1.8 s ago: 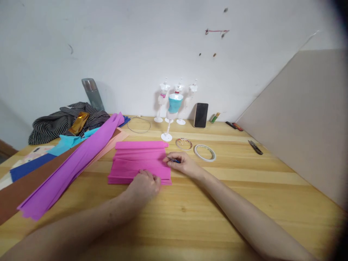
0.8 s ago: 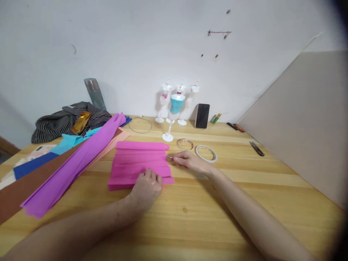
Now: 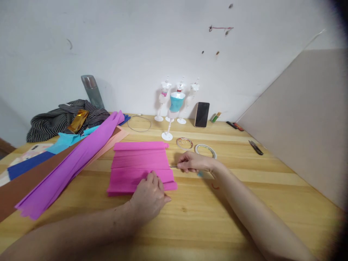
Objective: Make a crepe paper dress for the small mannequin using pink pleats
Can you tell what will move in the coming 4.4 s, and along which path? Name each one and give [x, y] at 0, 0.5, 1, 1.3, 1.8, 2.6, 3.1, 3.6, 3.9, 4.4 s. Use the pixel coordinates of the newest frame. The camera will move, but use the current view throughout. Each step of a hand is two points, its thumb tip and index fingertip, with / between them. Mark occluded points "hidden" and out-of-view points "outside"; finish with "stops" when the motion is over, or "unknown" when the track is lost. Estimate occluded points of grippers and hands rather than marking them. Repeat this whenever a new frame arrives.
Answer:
pink crepe paper sheet: [141, 167] [141, 165] [141, 167] [141, 167] [142, 167] [140, 166] [140, 162] [141, 159] [143, 158] [142, 165]
blue thread snips: [175, 167] [174, 166] [172, 168] [171, 167] [180, 156] [165, 183] [168, 169] [180, 165] hidden hidden
left hand: [166, 196]/[157, 186] [157, 174]/[157, 175] [155, 185]/[156, 167] [155, 186]/[156, 167] [137, 169]/[135, 171] [128, 193]/[128, 184] [132, 183]/[132, 182] [134, 170]/[124, 173] [135, 171]/[126, 175] [131, 169]/[131, 169]
right hand: [177, 169]/[184, 170] [175, 169]/[182, 169] [172, 169]/[179, 169] [172, 169]/[178, 170] [174, 164]/[178, 164] [169, 195]/[166, 186] [167, 174]/[170, 173] [181, 167]/[177, 159] [163, 164]/[157, 154] [166, 166]/[161, 165]

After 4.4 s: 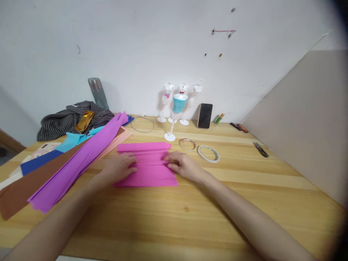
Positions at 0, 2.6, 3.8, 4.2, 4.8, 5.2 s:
pink crepe paper sheet: [146, 165] [146, 150] [147, 144] [148, 142] [148, 141] [150, 140]
left hand: [135, 168]/[135, 168] [143, 141]/[139, 142] [134, 127]/[133, 131] [137, 123]/[136, 123] [139, 119]/[135, 120] [140, 121]/[134, 120]
right hand: [169, 166]/[164, 164] [174, 135]/[171, 138] [179, 129]/[179, 131] [180, 128]/[180, 129] [183, 127]/[185, 128] [183, 126]/[187, 127]

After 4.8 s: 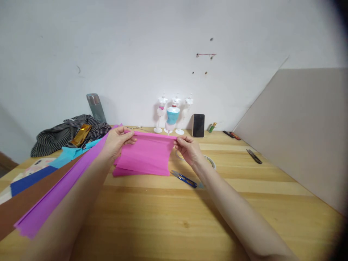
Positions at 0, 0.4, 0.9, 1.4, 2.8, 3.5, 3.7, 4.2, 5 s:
right hand: [177, 138]/[179, 139] [177, 138]/[181, 138] [179, 138]/[182, 137] [179, 137]/[180, 134] [180, 137]/[182, 139] [179, 137]/[182, 138] [180, 137]/[181, 135] [180, 137]/[181, 133] [180, 136]/[179, 136]

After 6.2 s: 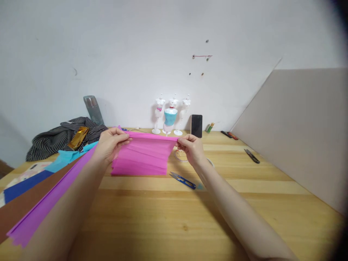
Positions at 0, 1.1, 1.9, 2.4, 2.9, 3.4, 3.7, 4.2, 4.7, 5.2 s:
left hand: [131, 135]/[124, 136] [130, 134]/[129, 130] [131, 133]/[126, 134] [132, 134]/[125, 135] stops
right hand: [177, 140]/[182, 142] [178, 138]/[177, 135] [178, 137]/[180, 140] [176, 137]/[182, 140] [178, 139]/[185, 144] stops

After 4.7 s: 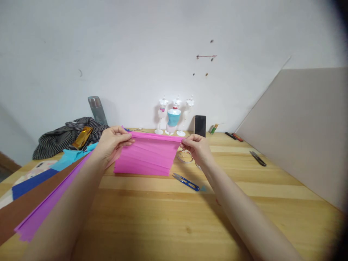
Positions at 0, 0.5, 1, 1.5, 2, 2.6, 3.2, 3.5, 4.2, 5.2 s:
right hand: [181, 141]/[187, 144] [180, 141]/[186, 144] [180, 141]/[187, 144] [182, 140]/[187, 143] [181, 140]/[186, 143] [181, 140]/[185, 143] [183, 137]/[187, 141] [183, 137]/[187, 140] [183, 137]/[186, 140] [185, 137]/[181, 138]

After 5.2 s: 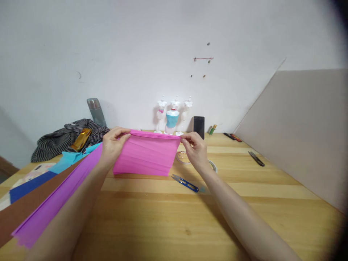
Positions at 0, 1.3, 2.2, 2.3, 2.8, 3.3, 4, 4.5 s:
right hand: [183, 139]/[180, 140] [183, 139]/[188, 143] [182, 139]/[187, 142] [182, 139]/[187, 141] [183, 139]/[187, 142] [182, 138]/[183, 136] [182, 139]/[184, 140] [179, 139]/[184, 142]

